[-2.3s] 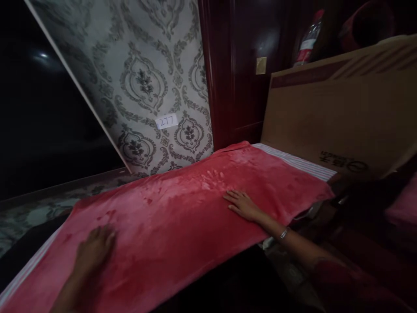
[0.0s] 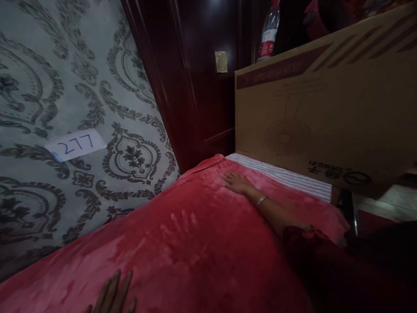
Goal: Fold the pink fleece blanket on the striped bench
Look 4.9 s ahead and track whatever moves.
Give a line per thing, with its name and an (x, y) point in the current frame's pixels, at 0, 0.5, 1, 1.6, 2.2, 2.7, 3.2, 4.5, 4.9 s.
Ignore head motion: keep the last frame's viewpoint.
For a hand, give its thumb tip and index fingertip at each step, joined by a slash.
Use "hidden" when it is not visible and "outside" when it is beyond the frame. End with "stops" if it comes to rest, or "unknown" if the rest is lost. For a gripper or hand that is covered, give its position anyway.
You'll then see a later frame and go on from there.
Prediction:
right hand: (223, 184)/(221, 177) (237, 173)/(239, 169) (212, 205)/(211, 195) (203, 249)/(196, 232) (205, 249)/(199, 231) unknown

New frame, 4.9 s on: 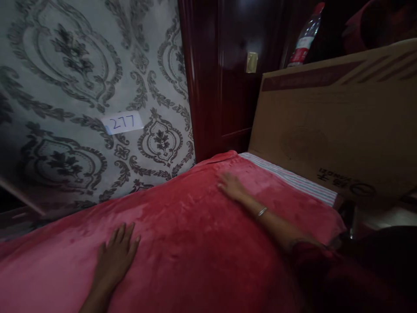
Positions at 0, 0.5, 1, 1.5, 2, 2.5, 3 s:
pink fleece blanket: (182, 243) (182, 243) (182, 243) (182, 243) (182, 243) (182, 243) (167, 247)
left hand: (133, 240)/(132, 225) (139, 246)/(137, 221) unknown
right hand: (222, 185)/(221, 177) (252, 173)/(252, 168) (271, 187)/(268, 179) (256, 229)/(248, 212) (261, 247)/(250, 231) outside/(254, 307) outside/(258, 309)

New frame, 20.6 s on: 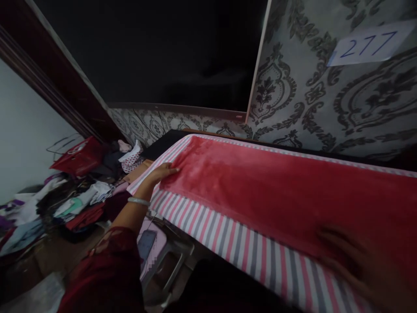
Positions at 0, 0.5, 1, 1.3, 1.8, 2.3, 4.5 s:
pink fleece blanket: (300, 200) (323, 204) (314, 200) (313, 201) (329, 209) (330, 222) (276, 197)
right hand: (327, 251)/(316, 232) (405, 214)/(395, 202) (342, 247)/(330, 232) (341, 252)/(329, 240) (341, 265)/(324, 248) (360, 285)/(339, 265) (237, 230)/(224, 213)

